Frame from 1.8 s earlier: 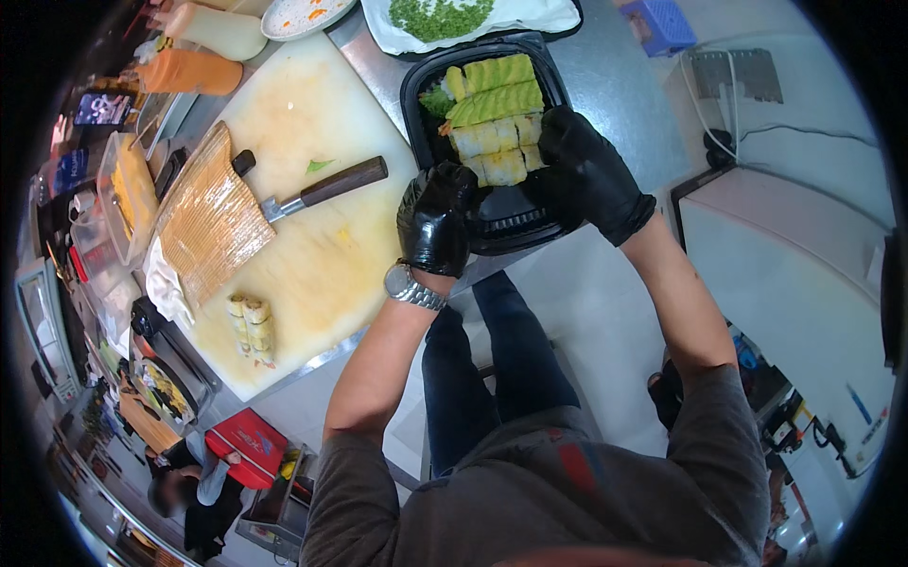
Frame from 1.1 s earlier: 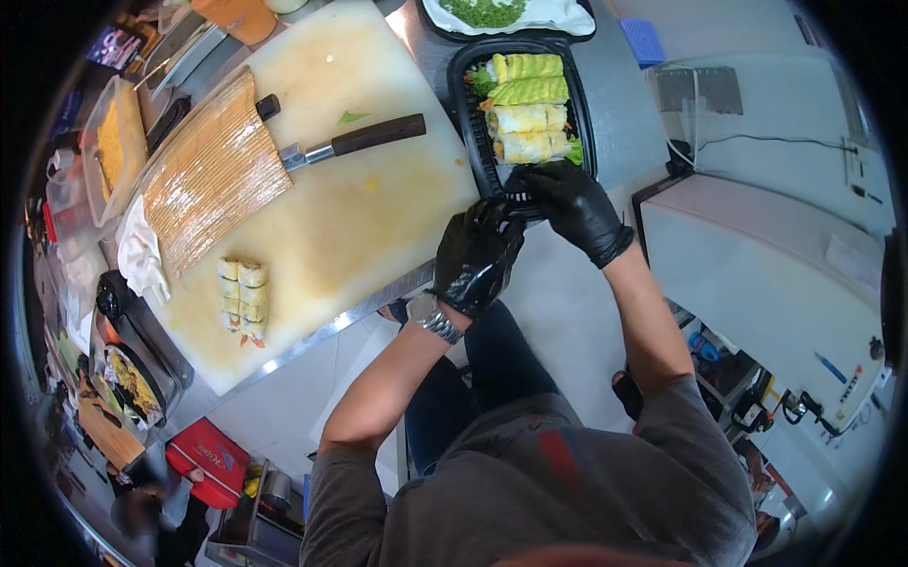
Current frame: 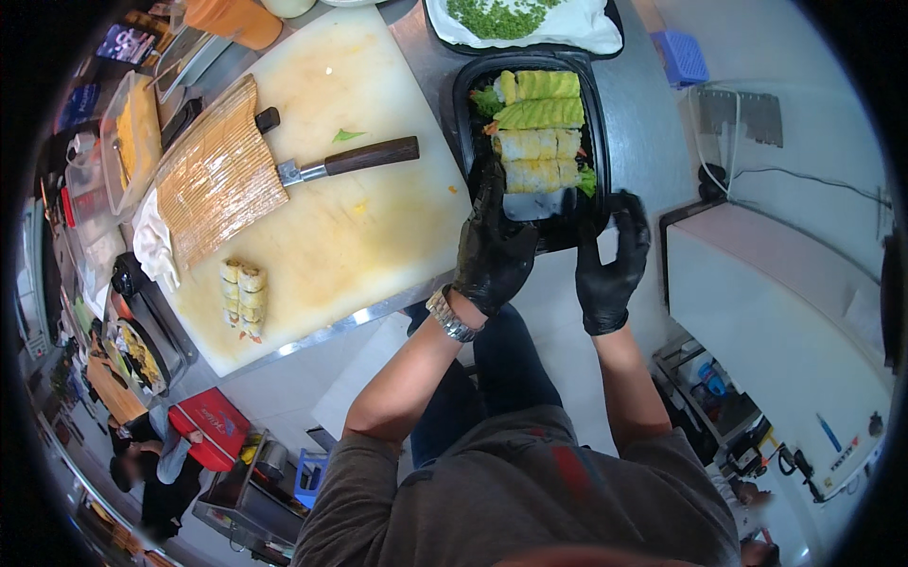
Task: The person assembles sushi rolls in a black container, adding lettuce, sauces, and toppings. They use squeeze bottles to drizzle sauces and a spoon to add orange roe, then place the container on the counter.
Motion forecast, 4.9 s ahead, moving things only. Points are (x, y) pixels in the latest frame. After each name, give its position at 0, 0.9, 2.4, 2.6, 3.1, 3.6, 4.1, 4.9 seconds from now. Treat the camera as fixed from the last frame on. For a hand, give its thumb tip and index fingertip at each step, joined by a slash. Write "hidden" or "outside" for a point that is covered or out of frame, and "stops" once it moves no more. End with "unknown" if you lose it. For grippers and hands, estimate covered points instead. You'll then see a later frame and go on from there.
left hand: (521, 227)/(497, 162) (510, 197)/(480, 136) (501, 219)/(521, 185) (498, 221)/(514, 196) (500, 216)/(517, 184) (539, 236)/(550, 217) (550, 251)/(489, 176) (281, 306)/(233, 272)
right hand: (595, 222)/(618, 194) (595, 182)/(607, 150) (543, 175)/(582, 98) (540, 181)/(578, 99) (539, 173)/(581, 87) (535, 177)/(559, 94) (510, 212)/(485, 135) (289, 266)/(237, 259)

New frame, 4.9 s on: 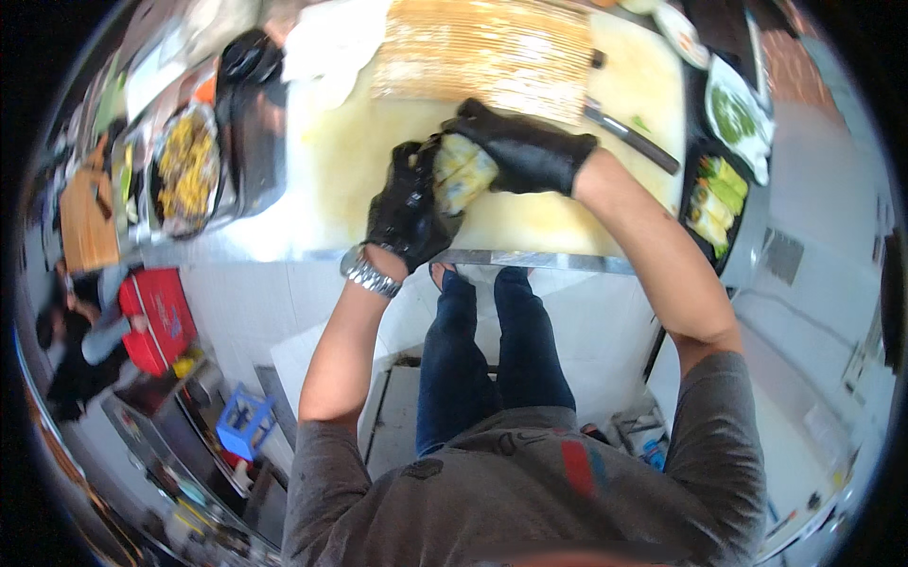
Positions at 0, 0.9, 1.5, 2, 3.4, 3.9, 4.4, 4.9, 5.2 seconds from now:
black sushi container: (714, 208) (714, 208) (714, 208) (714, 208) (714, 208) (712, 211) (715, 210) (717, 215) (691, 208)
pair of sliced sushi rolls: (463, 173) (708, 272) (711, 256) (707, 246) (717, 250) (721, 252) (721, 252) (721, 252) (692, 248)
left hand: (455, 207)/(434, 138) (674, 269)/(702, 239) (673, 264)/(698, 227) (666, 249)/(685, 225) (690, 260)/(700, 231) (653, 245)/(669, 234) (668, 260)/(686, 232) (676, 214)/(682, 191) (666, 195)/(656, 193)
right hand: (488, 174)/(444, 129) (691, 290)/(710, 245) (687, 272)/(721, 242) (693, 263)/(719, 244) (696, 272)/(717, 260) (694, 272)/(731, 252) (692, 272)/(721, 246) (734, 262)/(744, 247) (712, 233)/(707, 227)

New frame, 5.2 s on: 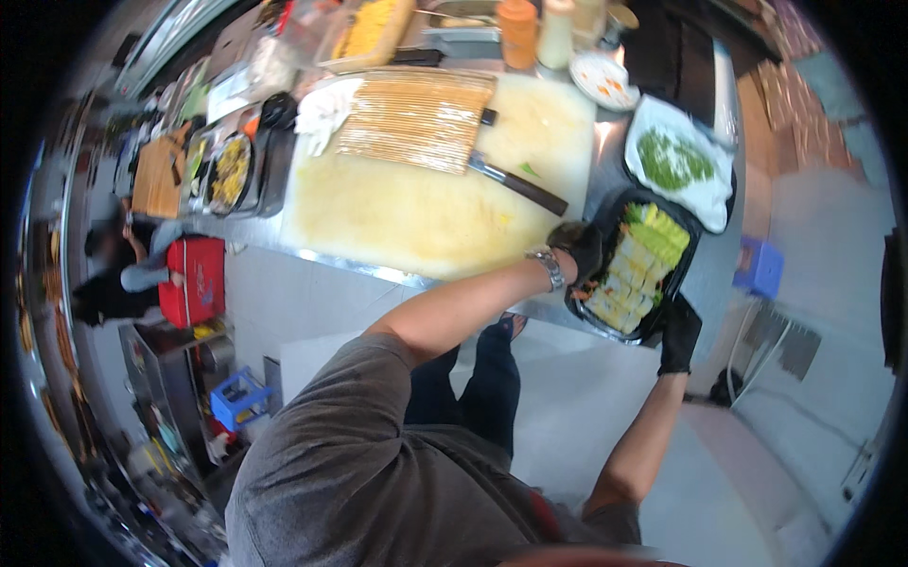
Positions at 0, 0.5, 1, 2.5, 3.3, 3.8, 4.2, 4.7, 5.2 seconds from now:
black sushi container: (633, 266) (521, 249) (381, 207) stops
pair of sliced sushi rolls: (617, 303) (545, 292) (424, 203) stops
pair of sliced sushi rolls: (634, 268) (517, 256) (380, 207) stops
white sauce squeeze bottle: (556, 31) (556, 31) (556, 31) (497, 242) (439, 275) (433, 256) (413, 253) (400, 244) (402, 238)
peach nozzle cap: (561, 2) (561, 2) (561, 2) (418, 232) (394, 229) (399, 213) (383, 217) (367, 212) (368, 208)
left hand: (599, 249)/(593, 249) (489, 299)/(498, 288) (354, 226)/(362, 220) (373, 253)/(376, 205) (355, 253)/(366, 257) (336, 226)/(344, 218) (328, 226)/(337, 219) stops
right hand: (664, 298)/(665, 293) (579, 225)/(579, 212) (431, 148)/(433, 124) (514, 255)/(511, 223) (415, 281)/(458, 263) (399, 251)/(449, 243) (382, 247)/(430, 236) (368, 235)/(416, 218) (366, 232)/(414, 211)

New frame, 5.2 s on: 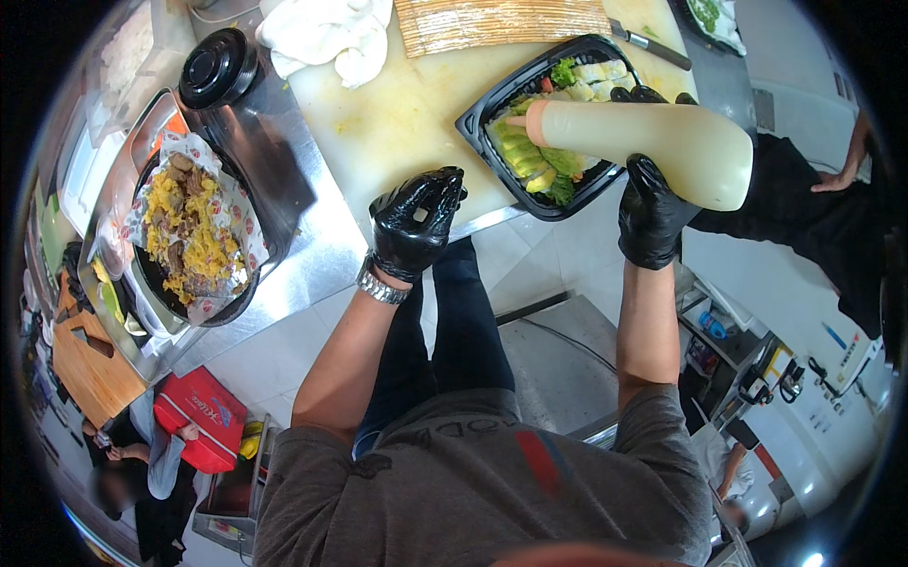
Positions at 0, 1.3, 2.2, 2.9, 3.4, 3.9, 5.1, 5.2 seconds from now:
white sauce squeeze bottle: (647, 140) (662, 140) (741, 393) (383, 194) (391, 188) stops
peach nozzle cap: (535, 122) (558, 123) hidden (375, 180) (391, 208) stops
white cloth towel: (326, 35) (326, 35) (326, 35) (326, 35) hidden (532, 545) (398, 430) (308, 528)
left hand: (450, 189)/(454, 173) (453, 198)/(454, 183) (623, 272)/(648, 241) (434, 154)/(376, 125) (291, 339)/(275, 296) (634, 532)/(689, 470) (472, 489)/(499, 467) (378, 521)/(397, 494)
right hand: (613, 150)/(679, 105) (668, 149)/(686, 120) (710, 353)/(721, 332) (444, 65)/(438, 21) unknown

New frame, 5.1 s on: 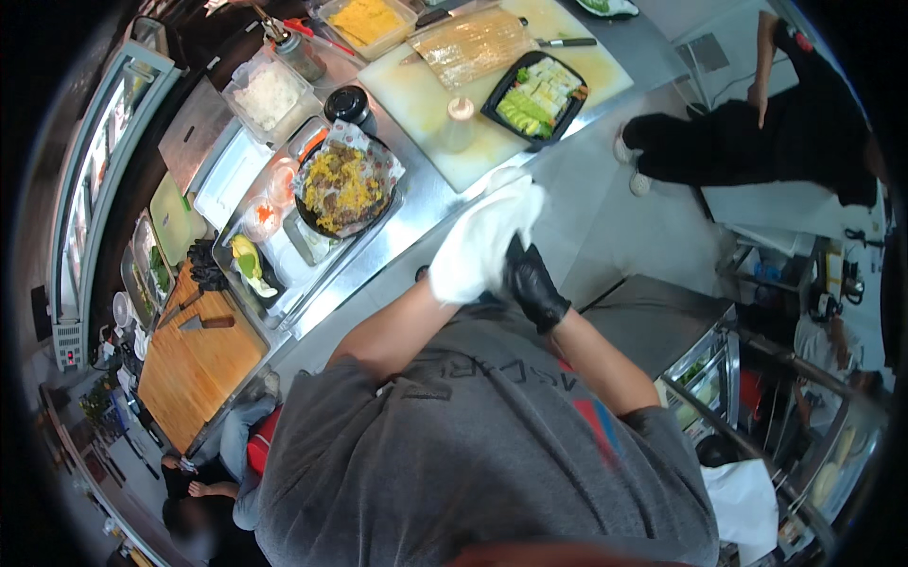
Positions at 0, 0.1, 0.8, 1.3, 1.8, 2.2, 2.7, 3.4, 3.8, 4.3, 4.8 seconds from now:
white sauce squeeze bottle: (457, 126) (457, 126) (460, 171) (491, 257) (491, 245) (522, 249) (569, 239) (577, 212) (561, 197) (589, 178) (518, 96)
white cloth towel: (485, 237) (432, 230) (428, 165) (458, 194) (430, 171) (449, 145) (499, 144) (488, 121) (450, 118) (470, 108) (387, 183)
left hand: (535, 237)/(543, 213) (475, 221)/(483, 199) (427, 155)/(427, 145) (450, 203)/(454, 177) (437, 204)/(441, 171) (422, 189)/(420, 103) (440, 110)/(449, 67) (432, 130)/(437, 66) (405, 99)/(439, 67) (426, 51)/(448, 52) (421, 160)/(383, 126)
right hand: (508, 232)/(502, 220) (507, 210)/(499, 194) (450, 184)/(459, 151) (492, 278)/(465, 220) (462, 267)/(501, 197) (481, 278)/(527, 196) (526, 275)/(543, 176) (539, 237)/(570, 161) (529, 228)/(576, 154) (551, 212)/(585, 168) (510, 130)/(516, 105)

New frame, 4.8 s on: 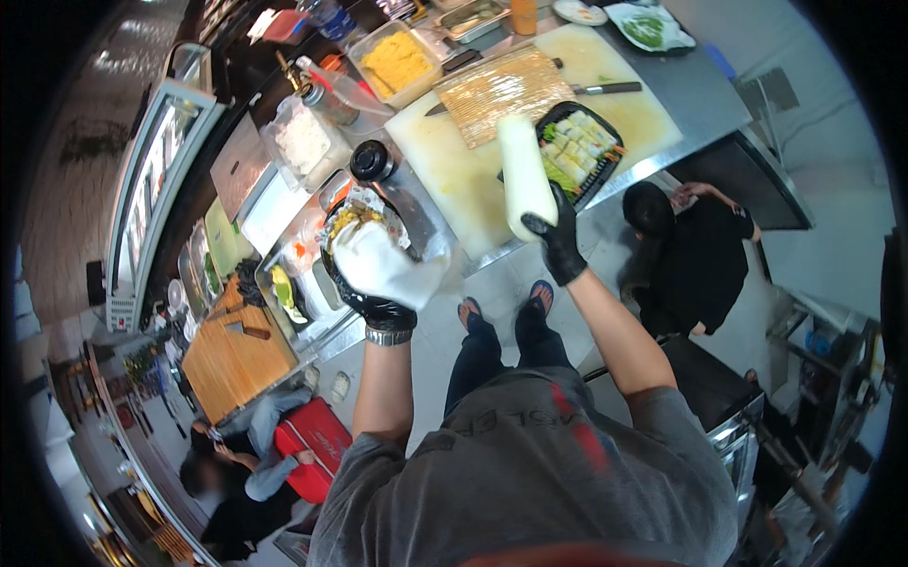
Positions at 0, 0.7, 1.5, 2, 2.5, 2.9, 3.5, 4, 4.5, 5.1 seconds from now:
black sushi container: (573, 153) (573, 153) (573, 153) (573, 153) (573, 153) (573, 153) (553, 164) (543, 164) (548, 158) (548, 158)
pair of sliced sushi rolls: (570, 155) (570, 155) (570, 155) (570, 155) (570, 155) (570, 155) (558, 154) (555, 137) stops
white sauce squeeze bottle: (526, 177) (428, 131) (419, 134) stops
peach nozzle cap: hidden hidden (379, 252) (388, 290) (591, 77) (568, 55) stops
white cloth towel: (386, 265) (375, 297) (406, 235) (413, 303) (445, 205) (438, 176) (436, 192) stops
left hand: (418, 245)/(375, 218) (378, 276)/(345, 272) (385, 216)/(408, 199) (425, 238)/(446, 241) (448, 186)/(442, 178) (449, 198)/(433, 179) (495, 199)/(501, 200) (490, 193)/(486, 187) (551, 166)/(556, 146) (535, 168)/(524, 140)
right hand: (515, 216)/(531, 181) (418, 155)/(437, 121) (385, 320)/(375, 309) (425, 281)/(427, 263) (606, 76)/(606, 82) (575, 60)/(572, 66) (599, 136)/(601, 140) (561, 155)/(551, 134) (561, 156)/(552, 135) (573, 74)/(572, 56)

